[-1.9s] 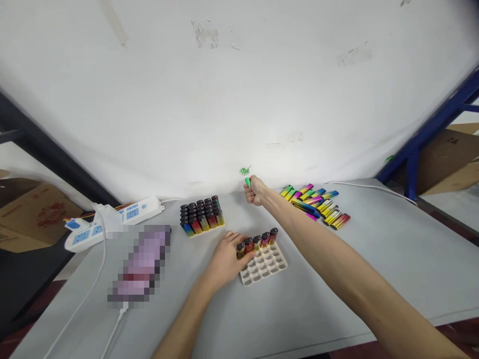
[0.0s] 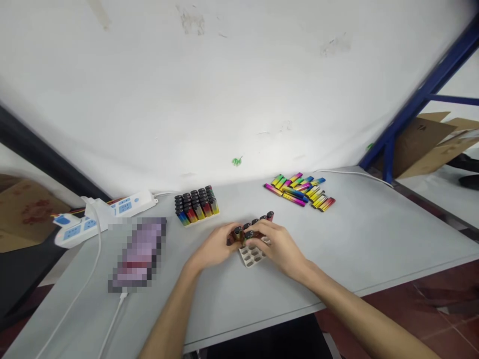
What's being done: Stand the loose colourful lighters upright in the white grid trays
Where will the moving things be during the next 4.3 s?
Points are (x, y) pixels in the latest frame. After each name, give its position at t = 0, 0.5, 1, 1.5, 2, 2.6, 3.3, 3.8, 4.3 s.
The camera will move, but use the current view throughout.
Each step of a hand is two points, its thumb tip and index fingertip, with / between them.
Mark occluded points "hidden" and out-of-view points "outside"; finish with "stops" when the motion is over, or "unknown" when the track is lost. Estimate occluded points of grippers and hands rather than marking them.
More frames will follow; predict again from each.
green and yellow lighter: (248, 237) (241, 240) (238, 232) stops
magenta and yellow lighter: (273, 189) (273, 189) (274, 189) (271, 194) (272, 198) (280, 194) (284, 198) (285, 203) (283, 203)
left hand: (244, 242)/(245, 240) (249, 248)/(249, 237) (244, 241)/(246, 222) stops
right hand: (248, 242)/(244, 235) (246, 244)/(249, 247) (280, 198)/(282, 191) (281, 199)/(281, 196) (276, 201)/(278, 201) (277, 195)/(276, 194) (284, 187)/(279, 203) (282, 195)/(285, 210) (280, 193)/(284, 209)

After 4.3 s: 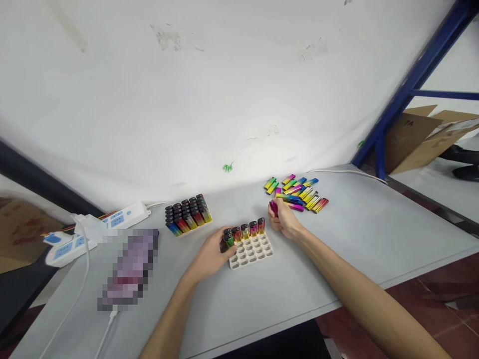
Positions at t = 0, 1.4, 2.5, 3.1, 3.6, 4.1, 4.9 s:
magenta and yellow lighter: (274, 208) (239, 237) stops
magenta and yellow lighter: (294, 206) (294, 206) (287, 204) (281, 207) (289, 212) (289, 216) (286, 215)
right hand: (272, 198)/(276, 215) (239, 243)/(238, 236) (288, 207)/(289, 203) (280, 208)/(275, 204) (285, 200)/(284, 206) (286, 204)/(290, 222) (287, 201)/(281, 219)

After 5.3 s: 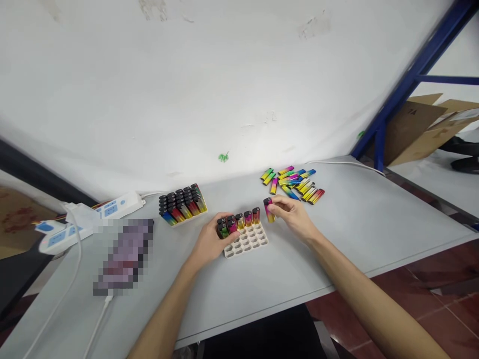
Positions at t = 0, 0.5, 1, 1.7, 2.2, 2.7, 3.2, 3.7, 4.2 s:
magenta and yellow lighter: (269, 210) (248, 228) (240, 224) (237, 229) stops
blue and yellow lighter: hidden (290, 194) (290, 194) (289, 198) (276, 212) (277, 212) (277, 212) (264, 211) (251, 229)
right hand: (268, 207)/(268, 209) (247, 232)/(245, 227) (249, 223)/(258, 233) (289, 193)/(293, 192) (275, 199)/(275, 219) (277, 199)/(277, 219) (276, 200)/(273, 219) (266, 211)/(264, 209) (252, 234)/(252, 229)

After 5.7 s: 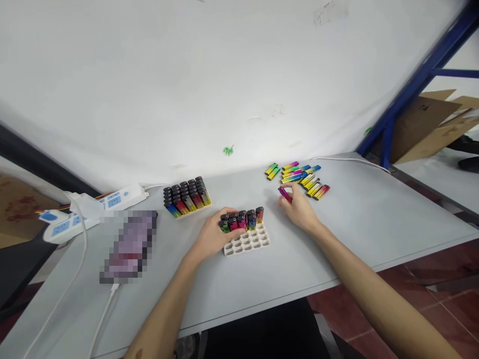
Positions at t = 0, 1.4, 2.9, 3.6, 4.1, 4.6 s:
magenta and yellow lighter: (286, 195) (288, 200) (264, 217) stops
blue and yellow lighter: (299, 178) (299, 178) (299, 178) (299, 178) (290, 187) (288, 189)
right hand: (281, 198)/(278, 189) (285, 188)/(289, 205) (263, 223)/(268, 219) (284, 189)/(286, 188) (283, 192)/(285, 191) (283, 189)/(279, 191)

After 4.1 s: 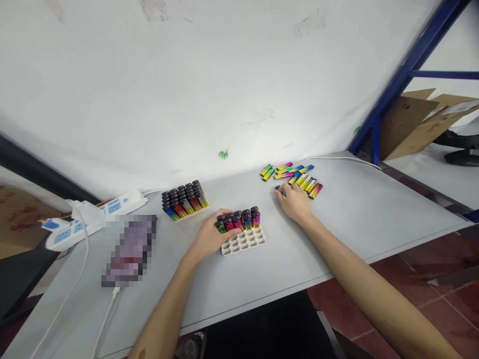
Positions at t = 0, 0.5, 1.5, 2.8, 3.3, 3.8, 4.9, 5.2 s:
blue and yellow lighter: (284, 186) (280, 188) (285, 196) (223, 233) (223, 229) (222, 230) (223, 234) (223, 234)
red and yellow lighter: (316, 190) (316, 190) (316, 190) (316, 190) (316, 190) (316, 190) (314, 207) (288, 201)
left hand: (241, 229)/(235, 217) (241, 228)/(235, 217) (241, 230)/(235, 217) (228, 247)/(233, 227) (229, 242)/(230, 232) (229, 241)/(232, 232) (227, 238)/(221, 223) (226, 238)/(222, 224)
right hand: (278, 192)/(281, 191) (277, 189)/(274, 191) (282, 185)/(286, 202) (226, 239)/(226, 231) (226, 233)/(231, 228) (222, 234)/(231, 229) (312, 209)/(313, 205) (289, 203)/(281, 200)

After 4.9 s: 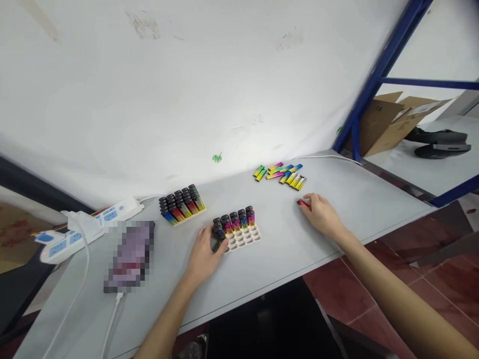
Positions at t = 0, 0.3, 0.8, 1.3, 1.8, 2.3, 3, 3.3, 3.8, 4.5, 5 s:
red and yellow lighter: (304, 203) (280, 199) (283, 197) (282, 200) (272, 201) (241, 230) (229, 233) stops
silver and gold lighter: (301, 183) (301, 183) (301, 183) (301, 183) (301, 183) (301, 183) (301, 183) (301, 183) (303, 198) (272, 205) (273, 198)
right hand: (302, 205)/(303, 202) (281, 201)/(274, 199) (281, 189)/(282, 204) (280, 189)/(280, 205) (271, 201)/(270, 206) (243, 234)/(241, 226) (232, 239)/(228, 229) (258, 211)/(254, 198) (304, 201)/(304, 197) (269, 193)/(268, 212) (271, 193)/(272, 203)

